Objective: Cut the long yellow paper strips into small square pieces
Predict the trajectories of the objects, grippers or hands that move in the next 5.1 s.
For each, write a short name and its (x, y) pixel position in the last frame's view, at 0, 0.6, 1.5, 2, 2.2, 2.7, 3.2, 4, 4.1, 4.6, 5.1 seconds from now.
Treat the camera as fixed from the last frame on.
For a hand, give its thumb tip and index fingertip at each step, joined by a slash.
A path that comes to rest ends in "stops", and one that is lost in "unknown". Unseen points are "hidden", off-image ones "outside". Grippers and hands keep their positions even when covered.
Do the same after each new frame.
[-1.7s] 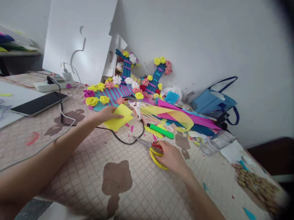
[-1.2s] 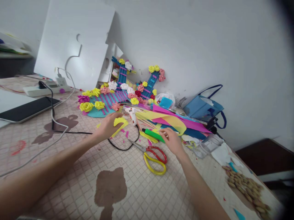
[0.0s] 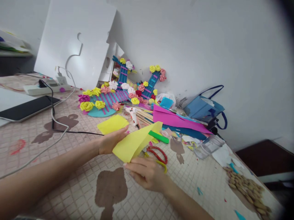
long yellow paper strip: (134, 143) (130, 152) (132, 171) (130, 184) (134, 187) (144, 188) (133, 188) (138, 189) stops
left hand: (130, 128)/(140, 140) (133, 148)/(138, 141) (138, 159)/(137, 161) (140, 156)/(138, 156) (140, 152)/(138, 154) (139, 155)/(136, 151) (137, 146)/(130, 147) (138, 147)/(132, 148) stops
right hand: (133, 175)/(122, 168) (153, 143)/(145, 146) (147, 143)/(145, 140) (144, 146)/(141, 144) (141, 149)/(141, 148) (142, 147)/(143, 152) (141, 149)/(143, 152) (143, 146)/(144, 152) stops

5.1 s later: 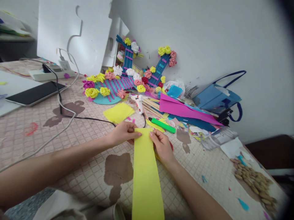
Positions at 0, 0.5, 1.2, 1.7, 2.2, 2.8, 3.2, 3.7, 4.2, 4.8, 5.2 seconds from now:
long yellow paper strip: (147, 174) (146, 174) (144, 175) (144, 169) (140, 161) (140, 153) (135, 144) (131, 136) (129, 124) (129, 121) (130, 120)
left hand: (145, 135)/(139, 135) (144, 133)/(140, 135) (144, 133)/(140, 137) (139, 125)/(135, 128) (135, 122)/(131, 124) (132, 119)/(129, 120) (129, 114)/(125, 115) (123, 109)/(121, 110) (117, 103)/(114, 103) stops
right hand: (151, 133)/(151, 139) (150, 134)/(151, 141) (146, 136)/(148, 143) (144, 141)/(144, 125) (140, 154)/(134, 145) (141, 149)/(137, 147) (140, 156)/(135, 154) (138, 158)/(135, 156) (143, 146)/(142, 144) (147, 139)/(146, 139) (150, 136)/(148, 138)

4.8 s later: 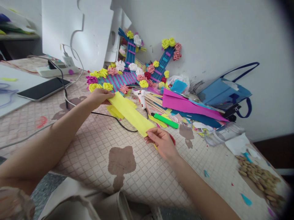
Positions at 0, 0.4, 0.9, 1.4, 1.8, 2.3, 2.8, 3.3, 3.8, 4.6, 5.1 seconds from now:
scissors with red and yellow handles: (165, 141) (165, 141) (165, 141) (165, 141) (165, 141) (165, 141) (165, 141) (165, 141) (162, 141) (164, 126) (159, 133)
long yellow paper strip: (131, 115) (132, 114) (132, 114) (132, 114) (133, 114) (126, 130) (126, 135) (127, 134) (119, 129) (113, 126) (112, 126)
left hand: (117, 96)/(114, 97) (118, 97)/(115, 97) (117, 96)/(115, 97) (117, 96)/(115, 97) (117, 95)/(115, 96) (140, 114)/(142, 111) (152, 135)/(147, 131) (154, 123)/(143, 126) (141, 123)/(138, 123) (134, 107)/(137, 106) (132, 105)/(134, 106)
right hand: (149, 133)/(148, 133) (152, 130)/(150, 132) (149, 134)/(151, 129) (152, 130)/(151, 127) (153, 129)/(157, 118) (148, 136)/(154, 117) (149, 137)/(156, 115) (151, 134)/(154, 116) (158, 136)/(160, 134) (167, 131)/(158, 128) (174, 129)/(151, 138)

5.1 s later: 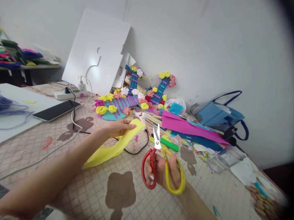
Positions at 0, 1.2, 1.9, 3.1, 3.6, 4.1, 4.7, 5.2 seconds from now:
scissors with red and yellow handles: (160, 159) (157, 168) (158, 166) (157, 166) (157, 166) (157, 166) (164, 155) (162, 156)
long yellow paper strip: (115, 149) (116, 150) (117, 151) (117, 152) (117, 152) (116, 153) (117, 151) (125, 157)
left hand: (135, 128)/(136, 128) (136, 134)/(137, 135) (135, 136)/(136, 136) (137, 140)/(135, 139) (138, 144)/(136, 142) (137, 144)/(134, 142) (138, 141)/(135, 140) (142, 131)/(141, 131)
right hand: (174, 154)/(153, 164) (168, 155)/(150, 175) (168, 153)/(150, 171) (165, 154)/(150, 172) (164, 153)/(147, 172) (163, 155)/(150, 173) (161, 153)/(157, 159) (161, 152)/(160, 151)

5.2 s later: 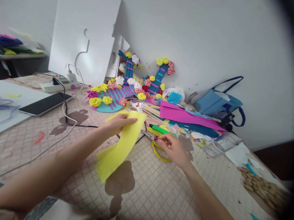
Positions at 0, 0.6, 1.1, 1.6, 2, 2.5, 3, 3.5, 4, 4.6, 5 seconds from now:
scissors with red and yellow handles: (159, 145) (165, 156) stops
long yellow paper strip: (122, 148) (135, 147) (137, 148) (142, 138) (146, 137) (146, 139) (145, 147) (145, 152) (143, 152) stops
long yellow paper strip: hidden (152, 141) (154, 158) stops
left hand: (139, 121)/(138, 122) (136, 118)/(139, 120) (135, 118)/(140, 119) (140, 123)/(144, 125) (144, 125)/(147, 130) (149, 136)/(147, 136) (149, 139)/(147, 139) (150, 138)/(147, 140) (149, 138)/(144, 141) stops
right hand: (158, 141)/(158, 141) (157, 135)/(158, 141) (147, 147)/(139, 141) (145, 145)/(144, 139) (150, 140)/(150, 136) (149, 141)/(150, 140) (152, 139)/(155, 135) (153, 139)/(154, 141) stops

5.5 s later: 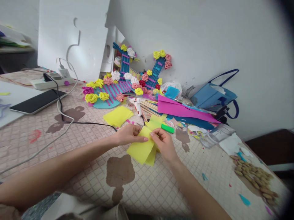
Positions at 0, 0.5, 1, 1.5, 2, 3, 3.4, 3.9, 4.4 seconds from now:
long yellow paper strip: (141, 147) (149, 138) (152, 134) (152, 134) (154, 133) (154, 136) (146, 144) (146, 143) (145, 126)
left hand: (148, 140)/(143, 140) (146, 144)/(144, 142) (145, 143)/(145, 141) (148, 147)/(149, 142) (149, 147)/(149, 142) (147, 133)/(149, 137) (150, 139)/(148, 141) (149, 144)/(149, 144) (146, 130)/(145, 131)
right hand: (151, 133)/(152, 136) (160, 128)/(160, 130) (165, 126)/(165, 127) (166, 126)/(166, 128) (168, 125)/(168, 127) (166, 127)/(166, 129) (158, 131)/(157, 134) (159, 129)/(158, 131) (143, 141)/(144, 138)

